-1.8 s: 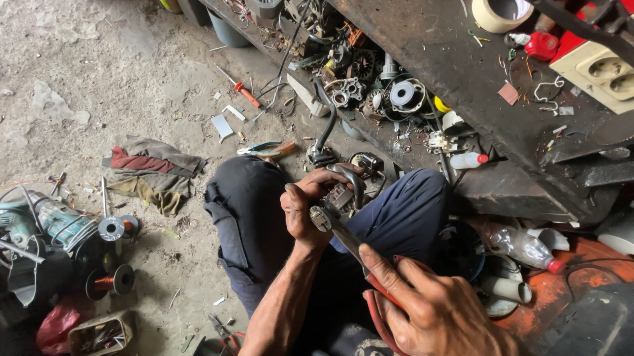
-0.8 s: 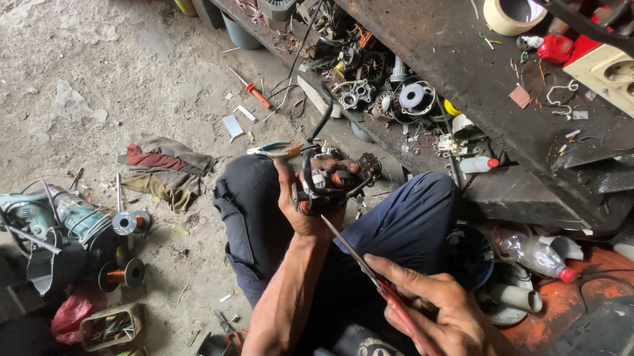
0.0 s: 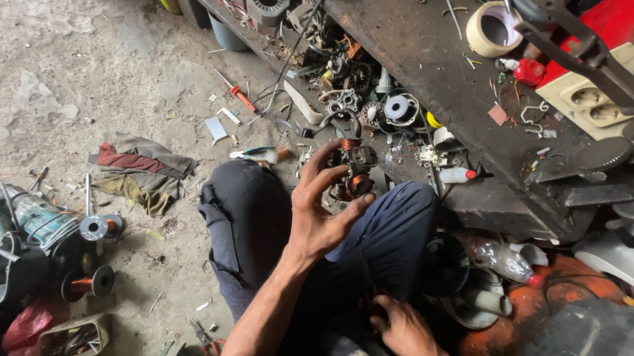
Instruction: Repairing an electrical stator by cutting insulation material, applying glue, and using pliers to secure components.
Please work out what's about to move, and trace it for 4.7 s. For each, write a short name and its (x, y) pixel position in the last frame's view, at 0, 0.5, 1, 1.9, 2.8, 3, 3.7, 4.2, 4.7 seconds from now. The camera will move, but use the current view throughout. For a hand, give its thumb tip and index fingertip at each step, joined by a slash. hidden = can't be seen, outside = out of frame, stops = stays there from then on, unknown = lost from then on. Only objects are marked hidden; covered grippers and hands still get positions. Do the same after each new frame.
left hand: (371, 202)/(358, 175) (374, 214)/(351, 157) (360, 174)/(357, 158) (421, 165)/(403, 144) (398, 162)/(398, 144) (398, 166)/(397, 150) (400, 155)/(398, 144) (393, 129)/(386, 138) (377, 113)/(376, 124)
right hand: (377, 322)/(377, 302) (394, 186)/(389, 179) (402, 174)/(394, 169) (434, 151)/(445, 125) (439, 153)/(434, 128) (440, 152)/(434, 130) (444, 138)/(436, 125) (462, 112)/(440, 104) (405, 135)/(408, 143)

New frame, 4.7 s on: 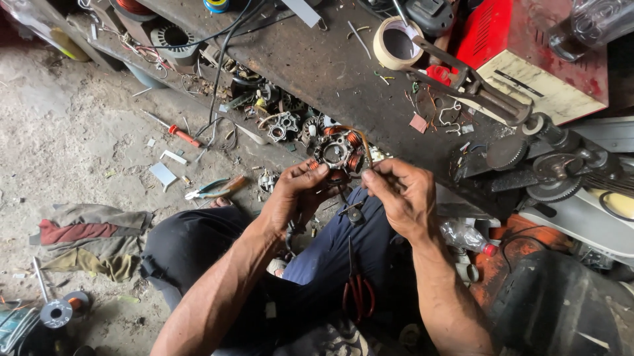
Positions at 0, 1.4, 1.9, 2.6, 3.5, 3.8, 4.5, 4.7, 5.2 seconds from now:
left hand: (328, 163)/(329, 170) (339, 91)/(345, 90) (367, 59)/(356, 72) (397, 63)/(381, 69) (353, 4)/outside outside/(398, 16) outside/(404, 13) outside/(400, 11) (358, 11)/(389, 29)
right hand: (360, 172)/(365, 177) (441, 102)/(464, 63) (458, 77)/(449, 82) (443, 91)/(445, 72) (423, 72)/(433, 66) (421, 76)/(437, 69) (423, 75)/(427, 69) (449, 85)/(433, 55) (436, 89)/(436, 68)

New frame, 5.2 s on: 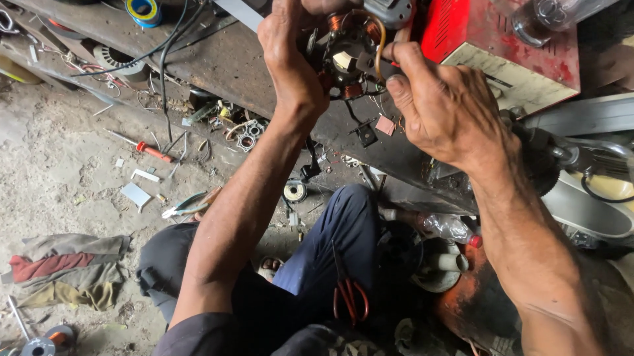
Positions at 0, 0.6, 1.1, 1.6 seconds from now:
left hand: (288, 3)/(333, 17) (285, 16)/(346, 16) (285, 8)/(353, 12) (299, 4)/(361, 11)
right hand: (394, 77)/(392, 54) (403, 81)/(396, 54) (415, 80)/(405, 52) (415, 83)/(404, 63)

